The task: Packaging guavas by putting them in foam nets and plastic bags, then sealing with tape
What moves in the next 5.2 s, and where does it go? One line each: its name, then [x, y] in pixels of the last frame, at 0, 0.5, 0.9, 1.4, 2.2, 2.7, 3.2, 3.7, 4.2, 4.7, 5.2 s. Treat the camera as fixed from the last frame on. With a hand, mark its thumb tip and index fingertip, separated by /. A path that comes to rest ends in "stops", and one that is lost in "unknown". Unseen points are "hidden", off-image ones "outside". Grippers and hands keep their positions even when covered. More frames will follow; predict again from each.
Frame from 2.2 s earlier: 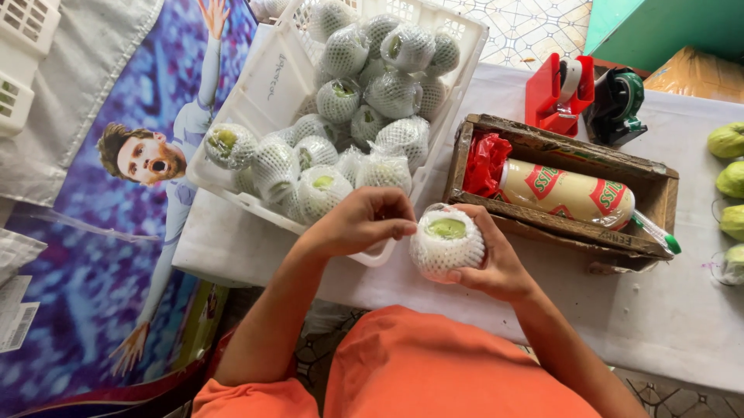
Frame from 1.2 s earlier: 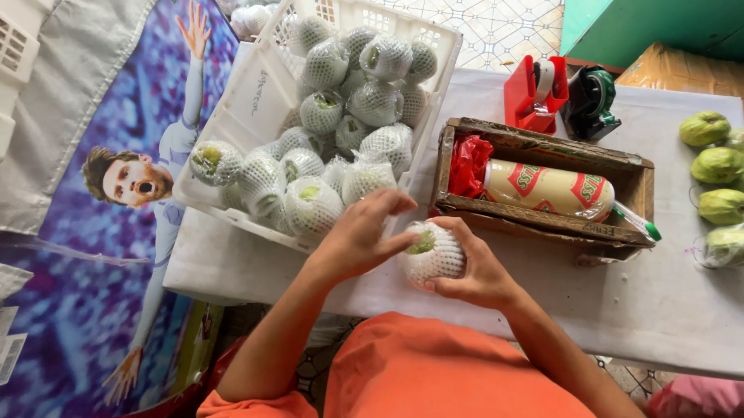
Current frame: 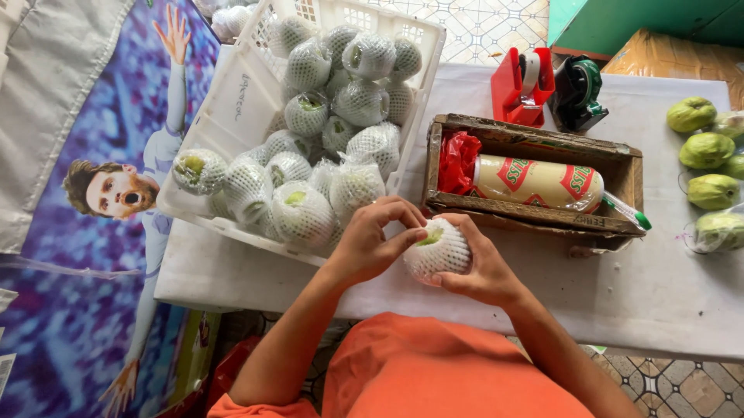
guava in white foam net and plastic wrap: [437, 251] [432, 254] [432, 253] [435, 244] [443, 249] [451, 261] [450, 264] [464, 275] [476, 281] [474, 278] [485, 302]
left hand: [427, 234]/[419, 236] [416, 242]/[413, 212] [422, 212]/[420, 216] [419, 220]/[402, 221] [431, 231]/[428, 228] [445, 249]/[446, 202] [447, 245]/[448, 241] [457, 228]/[453, 233] [467, 239]/[464, 237] [452, 231]/[454, 233] [472, 257]/[492, 256]
right hand: [430, 281]/[435, 222] [426, 288]/[427, 225] [426, 284]/[430, 225] [426, 277]/[434, 216] [436, 279]/[446, 217] [443, 292]/[453, 228] [441, 292]/[451, 230] [471, 301]/[455, 248] [501, 295]/[460, 250] [484, 305]/[465, 251] [558, 266]/[481, 208]

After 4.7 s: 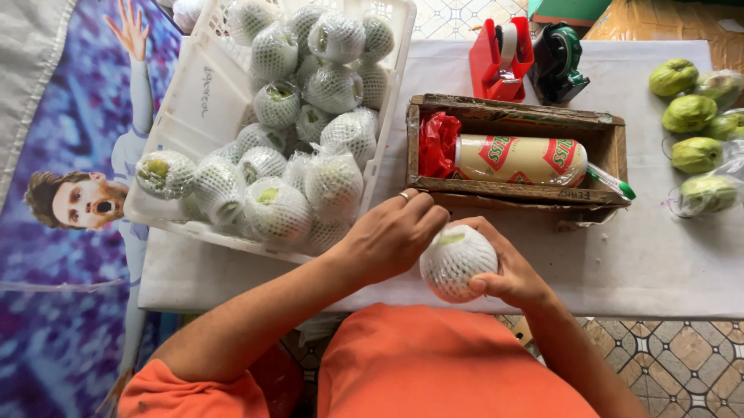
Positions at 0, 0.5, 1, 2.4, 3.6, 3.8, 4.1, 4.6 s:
guava in white foam net and plastic wrap: [458, 264] [469, 289] [446, 233] [473, 273] [541, 217] [533, 202] [495, 201] [571, 243]
left hand: [432, 217]/[435, 219] [449, 246]/[472, 242] [427, 190]/[437, 190] [484, 237]/[502, 237] [523, 211]/[504, 175] [507, 197]/[509, 173] [474, 201]/[497, 183] [554, 246]/[561, 226]
right hand: [470, 290]/[449, 236] [542, 246]/[461, 191] [497, 257]/[506, 187] [510, 213]/[486, 196] [523, 252]/[582, 195] [529, 242]/[561, 168] [531, 82]/[542, 73] [487, 92]/[509, 91]

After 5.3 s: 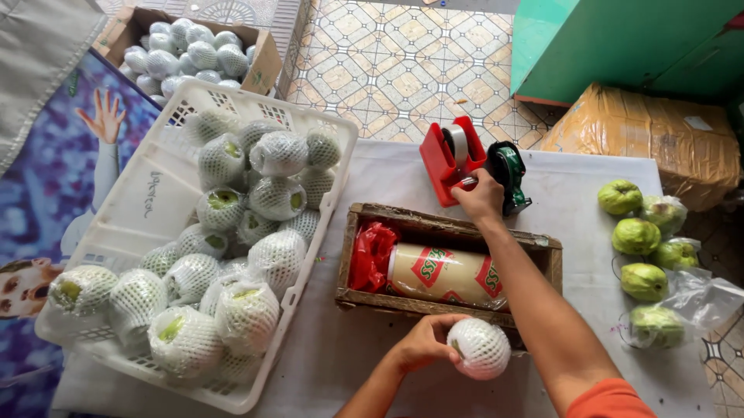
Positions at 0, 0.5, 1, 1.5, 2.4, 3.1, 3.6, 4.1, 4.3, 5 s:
guava in white foam net and plastic wrap: [478, 348] [476, 319] [393, 355] [405, 319] [429, 310] [428, 305] [468, 372] [464, 361] [464, 354] [465, 372]
red tape dispenser: [452, 159] [507, 164] [508, 402] [437, 370] outside stops
left hand: [458, 360]/[474, 323] [456, 330]/[468, 293] [378, 365]/[392, 341] [393, 334]/[395, 315] [435, 336]/[410, 301] [426, 324]/[416, 298] [460, 394]/[441, 324] [442, 376]/[437, 320] [459, 373]/[434, 312] [452, 390]/[437, 334]
right hand: [455, 189]/[464, 176] [522, 228]/[549, 197] outside/[550, 416] [444, 386]/[461, 372] [459, 415]/outside [459, 388]/[457, 388] [480, 413]/outside [465, 389]/[482, 393] [465, 382]/[482, 390] [470, 405]/[504, 406]

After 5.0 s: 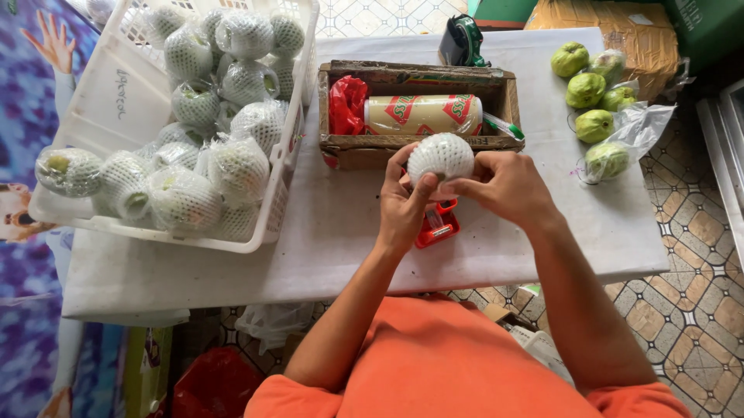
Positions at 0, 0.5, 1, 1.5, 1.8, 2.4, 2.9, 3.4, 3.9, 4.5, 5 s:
guava in white foam net and plastic wrap: [441, 164] [431, 158] [451, 187] [457, 190] [456, 190] [460, 187] [467, 189] [464, 189] [464, 189] [459, 193] [456, 205]
left hand: [431, 174]/[414, 145] [424, 184]/[399, 143] [436, 192]/[426, 168] [439, 174]/[440, 171] [442, 189]/[424, 161] [433, 195]/[436, 173] [427, 166]/[426, 150] [428, 193]/[428, 166] [438, 170]/[440, 162] [413, 162]/[417, 159] [419, 200]/[433, 180]
right hand: [447, 186]/[476, 188] [471, 173]/[463, 180] [455, 215]/[455, 152] [456, 217]/[465, 158] [449, 219]/[465, 156] [444, 213]/[477, 159] [457, 212]/[487, 156] [449, 213]/[482, 159] [453, 215]/[485, 158] [447, 222]/[479, 165] [440, 235]/[474, 179]

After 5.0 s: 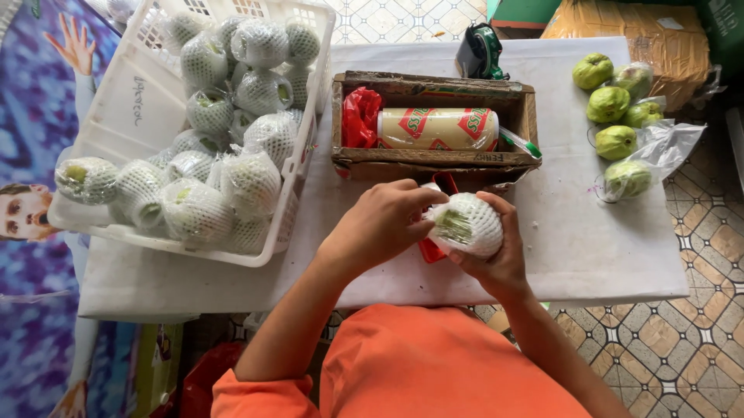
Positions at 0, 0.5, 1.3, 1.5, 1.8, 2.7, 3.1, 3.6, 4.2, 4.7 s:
guava in white foam net and plastic wrap: [466, 225] [472, 216] [469, 225] [469, 225] [468, 233] [461, 252] [459, 257] [449, 241] [448, 236] [456, 238]
left hand: [428, 221]/[443, 201] [433, 185]/[435, 183] [433, 182]/[438, 178] [435, 181]/[437, 176] [427, 197]/[444, 205] [429, 227]/[427, 234] [430, 231]/[424, 235] [454, 221]/[460, 218] [430, 223]/[443, 227] [425, 225]/[426, 230]
right hand: [448, 253]/[485, 196] [462, 243]/[495, 183] [465, 248]/[486, 189] [467, 249]/[483, 191] [476, 254]/[469, 198] [483, 257]/[448, 229] [483, 257]/[449, 234] [518, 236]/[460, 214] [490, 228]/[441, 210] [473, 251]/[468, 198]

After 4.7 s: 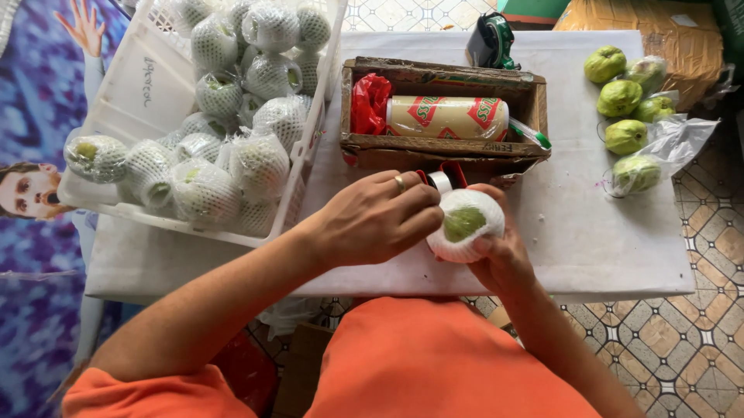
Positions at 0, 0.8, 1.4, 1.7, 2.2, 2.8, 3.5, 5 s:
guava in white foam net and plastic wrap: [465, 225] [472, 226] [465, 213] [451, 234] [448, 242] [458, 210] [440, 206] [416, 160]
left hand: [435, 208]/[435, 215] [444, 190]/[443, 190] [447, 186]/[451, 187] [446, 190]/[450, 194] [442, 204]/[449, 208] [440, 210]/[445, 205] [423, 215]/[435, 180] [418, 169]/[401, 158]
right hand: [481, 240]/[477, 187] [473, 271]/[505, 195] [472, 252]/[486, 188] [497, 216]/[488, 215] [490, 208]/[457, 208] [491, 246]/[483, 183] [474, 247]/[465, 166] [452, 243]/[451, 252]

